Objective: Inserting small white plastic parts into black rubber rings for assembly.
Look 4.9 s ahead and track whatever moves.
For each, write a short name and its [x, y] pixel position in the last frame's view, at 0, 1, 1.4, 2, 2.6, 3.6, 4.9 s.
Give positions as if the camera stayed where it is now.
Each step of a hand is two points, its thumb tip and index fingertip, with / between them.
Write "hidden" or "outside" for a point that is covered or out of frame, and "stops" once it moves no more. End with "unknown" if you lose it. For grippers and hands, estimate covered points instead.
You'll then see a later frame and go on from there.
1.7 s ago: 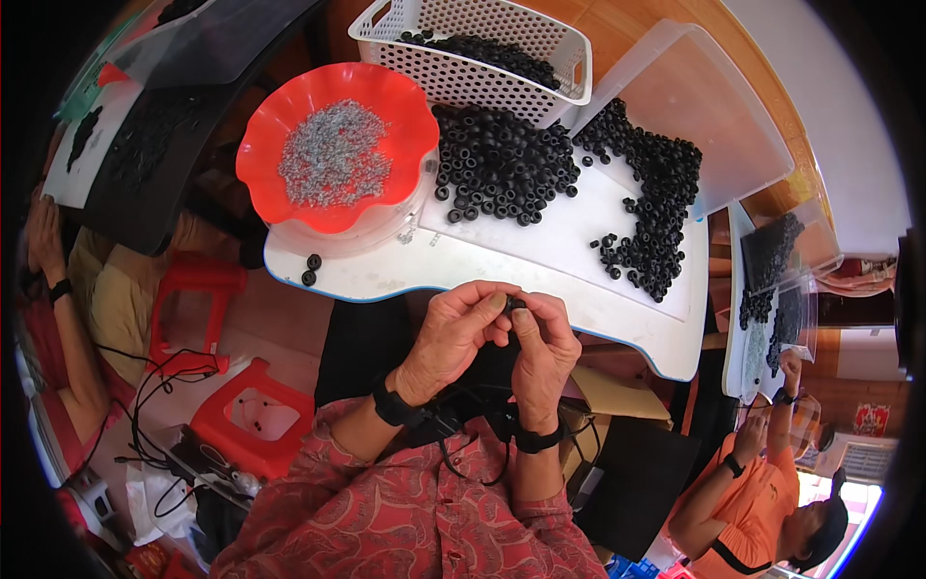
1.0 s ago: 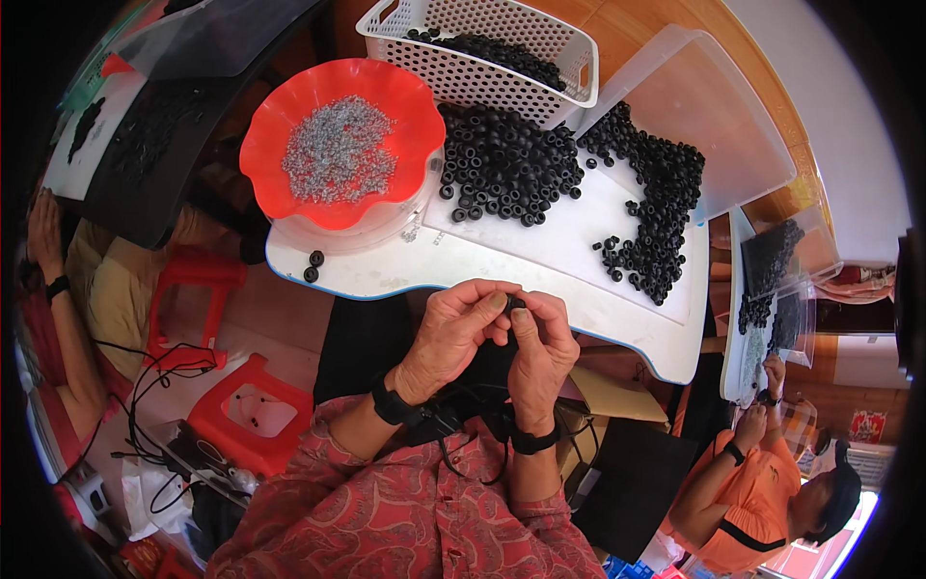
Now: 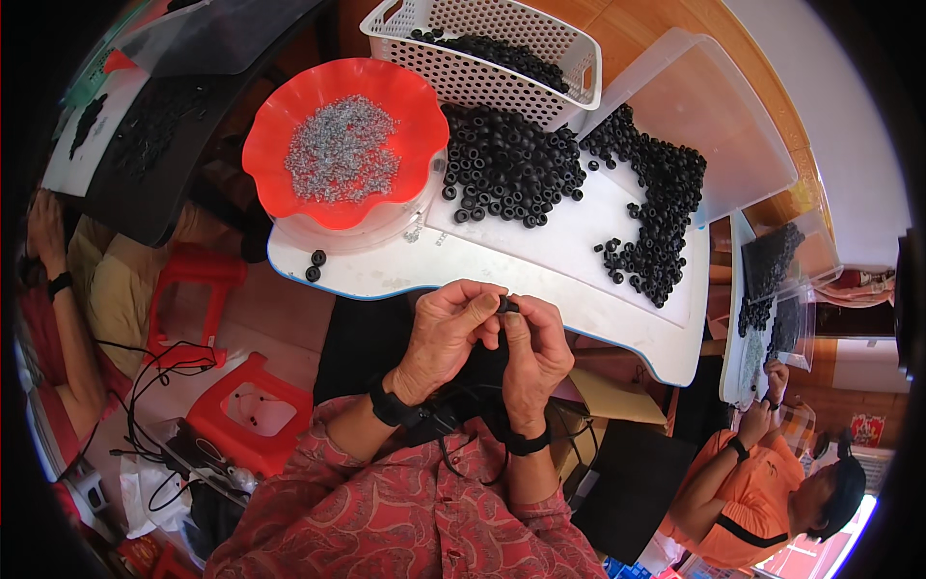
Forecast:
black rubber ring: [502, 304] [496, 303] [488, 304] [485, 304] [482, 304] [484, 315] [486, 304]
left hand: [491, 296]/[503, 294] [488, 295]/[498, 291] [482, 298]/[492, 288] [487, 310]/[494, 296] [472, 296]/[494, 291] [471, 303]/[494, 306] [471, 296]/[496, 291]
right hand: [510, 315]/[515, 302] [506, 316]/[510, 303] [499, 312]/[500, 298] [493, 322]/[497, 308] [521, 314]/[530, 291] [443, 312]/[472, 289] [494, 308]/[490, 284]

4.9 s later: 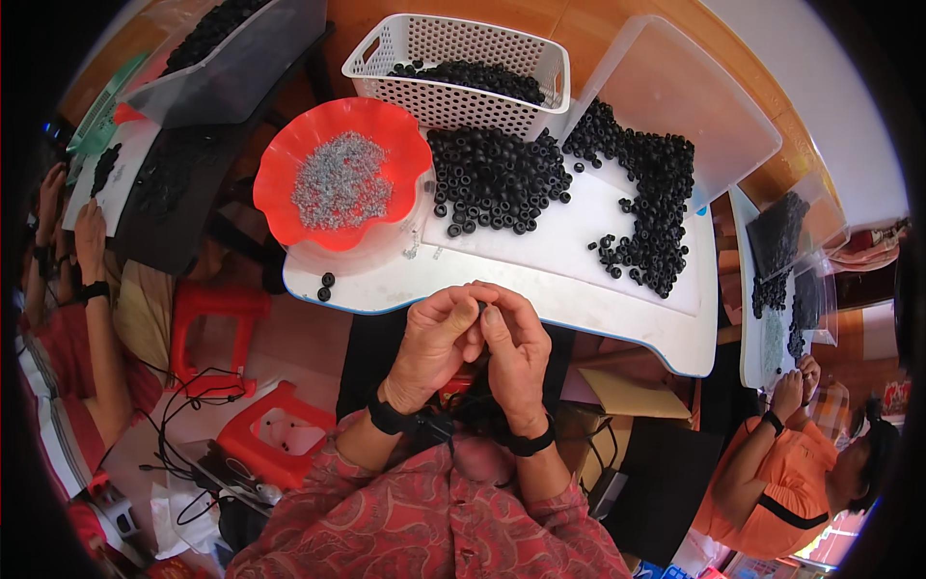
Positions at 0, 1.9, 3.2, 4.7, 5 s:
black rubber ring: hidden hidden hidden [499, 340] [464, 340]
left hand: [465, 300]/[490, 294] [582, 236]/[579, 230] [570, 274]/[571, 270] [493, 328]/[511, 328] [453, 331]/[471, 333]
right hand: [488, 309]/[484, 288] [573, 303]/[573, 294] [572, 294]/[581, 279] [498, 265]/[493, 250] [456, 268]/[442, 248]

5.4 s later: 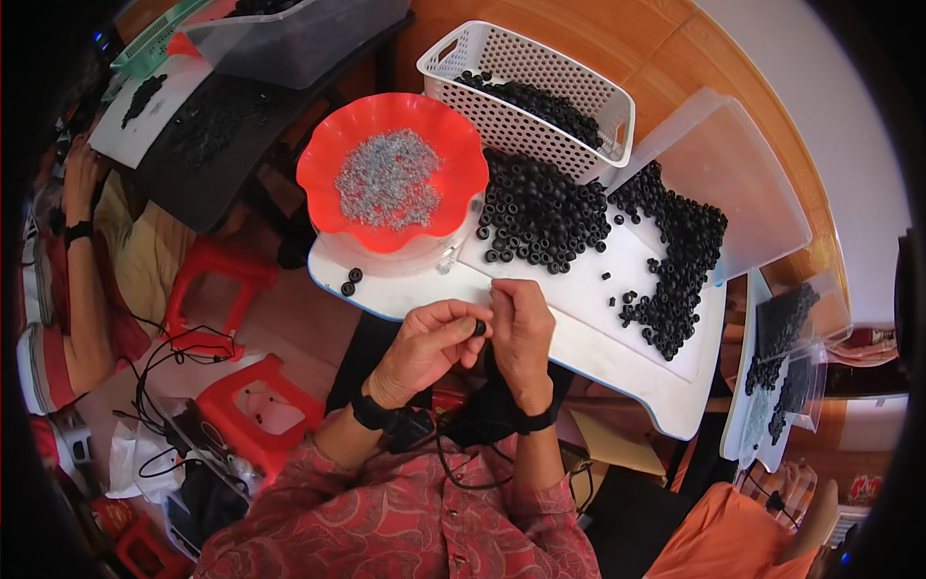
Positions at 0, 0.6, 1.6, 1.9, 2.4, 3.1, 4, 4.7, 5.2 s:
black rubber ring: [479, 329] [503, 326] [508, 328] [506, 323] [510, 325] [515, 327] [521, 333] stops
small black cylindrical insert: [606, 275] [606, 275] [606, 275] [606, 275] [585, 289] [551, 310] [546, 326] [546, 330] [545, 334]
tiny silvery spring: hidden [506, 335] [510, 329] [507, 323] [511, 325] [517, 327] [522, 333] [528, 336] [522, 332]
left hand: [467, 322]/[487, 316] [490, 318]/[507, 309] [498, 319]/[518, 315] [497, 315]/[519, 310] [497, 316]/[519, 311] [505, 320]/[527, 311] [508, 322]/[532, 318] stops
right hand: [498, 297]/[499, 287] [515, 338]/[526, 318] [522, 333]/[529, 318] [554, 306]/[557, 296] [604, 300]/[603, 273] [556, 314]/[554, 302] [551, 333]/[551, 320] [548, 337]/[549, 322] [543, 341]/[548, 326]

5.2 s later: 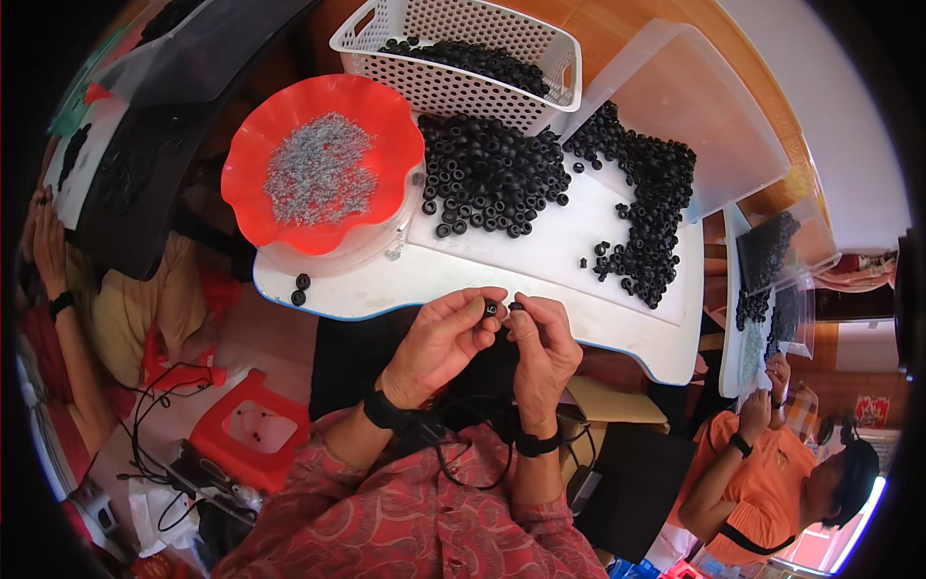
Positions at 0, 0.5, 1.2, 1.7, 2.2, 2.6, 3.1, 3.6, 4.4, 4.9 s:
small black cylindrical insert: [515, 307] [497, 311] [501, 313] [501, 314] [504, 315] [504, 315] [498, 320] [497, 323] [491, 325] [488, 323]
right hand: [515, 314]/[518, 297] [501, 318]/[506, 303] [503, 319]/[507, 304] [503, 320]/[508, 303] [505, 321]/[510, 304] [505, 321]/[509, 306] [502, 325]/[506, 310] [500, 327]/[507, 310] stops

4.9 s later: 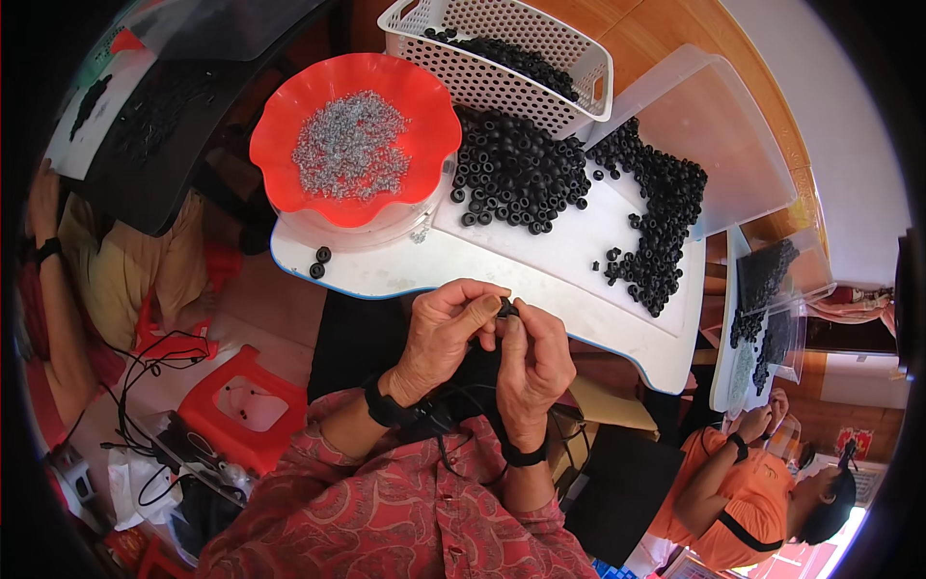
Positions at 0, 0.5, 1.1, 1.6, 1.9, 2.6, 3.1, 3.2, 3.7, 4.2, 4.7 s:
black rubber ring: [503, 307] [502, 311] hidden hidden hidden [489, 324] [493, 292] [494, 271] hidden hidden hidden
left hand: [492, 299]/[503, 294] [495, 304]/[504, 302] [484, 308]/[497, 293] [495, 324]/[500, 309] [493, 325]/[501, 315] [479, 311]/[501, 316] [485, 270]/[504, 280] [488, 248]/[505, 260] [558, 55]/[558, 78] [564, 198]/[557, 201] [594, 263]/[595, 251]
right hand: [515, 322]/[520, 305] [509, 325]/[515, 306] [499, 323]/[504, 304] [496, 338]/[499, 323] [498, 338]/[505, 319] [445, 329]/[479, 288] [517, 299]/[536, 283] [527, 294]/[543, 280] [528, 285]/[535, 276] [538, 284]/[544, 277] [563, 292]/[564, 285]

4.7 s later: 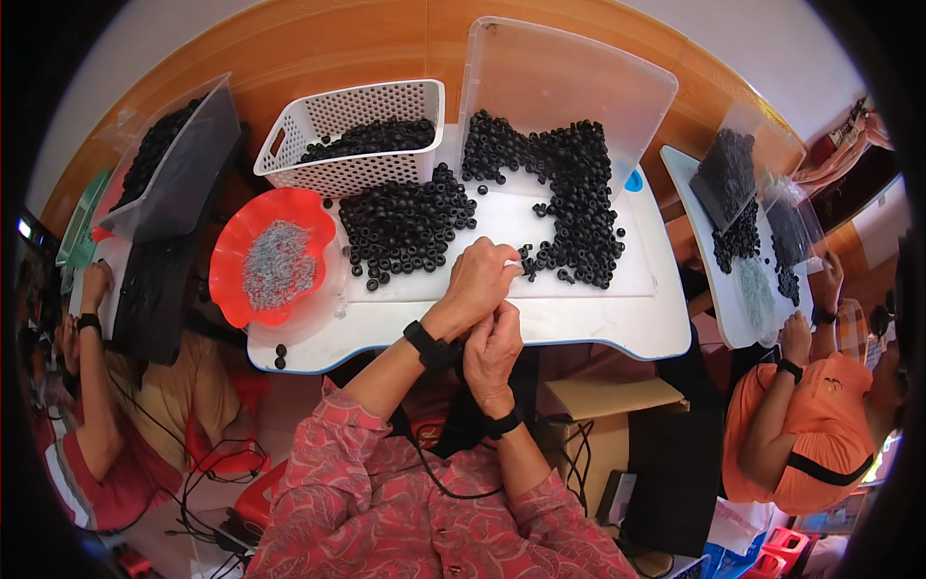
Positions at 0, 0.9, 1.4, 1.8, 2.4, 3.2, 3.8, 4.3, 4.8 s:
black rubber ring: hidden hidden [497, 244] [476, 269] [444, 327] [411, 375] [365, 369] [364, 359] [373, 347]
left hand: [516, 269]/[514, 258] [508, 257]/[520, 251] [496, 248]/[494, 240] [471, 275]/[471, 265] [440, 333]/[443, 316] [399, 368]/[417, 363] [352, 369]/[370, 360] [353, 360]/[365, 348] [361, 351]/[371, 331]
right hand: [489, 309]/[491, 302] [484, 312]/[489, 302] [479, 311]/[483, 302] [478, 311]/[480, 304] [484, 309]/[486, 300] [419, 318]/[410, 306] [390, 322]/[379, 312] [407, 313]/[400, 303] [403, 314]/[402, 309]

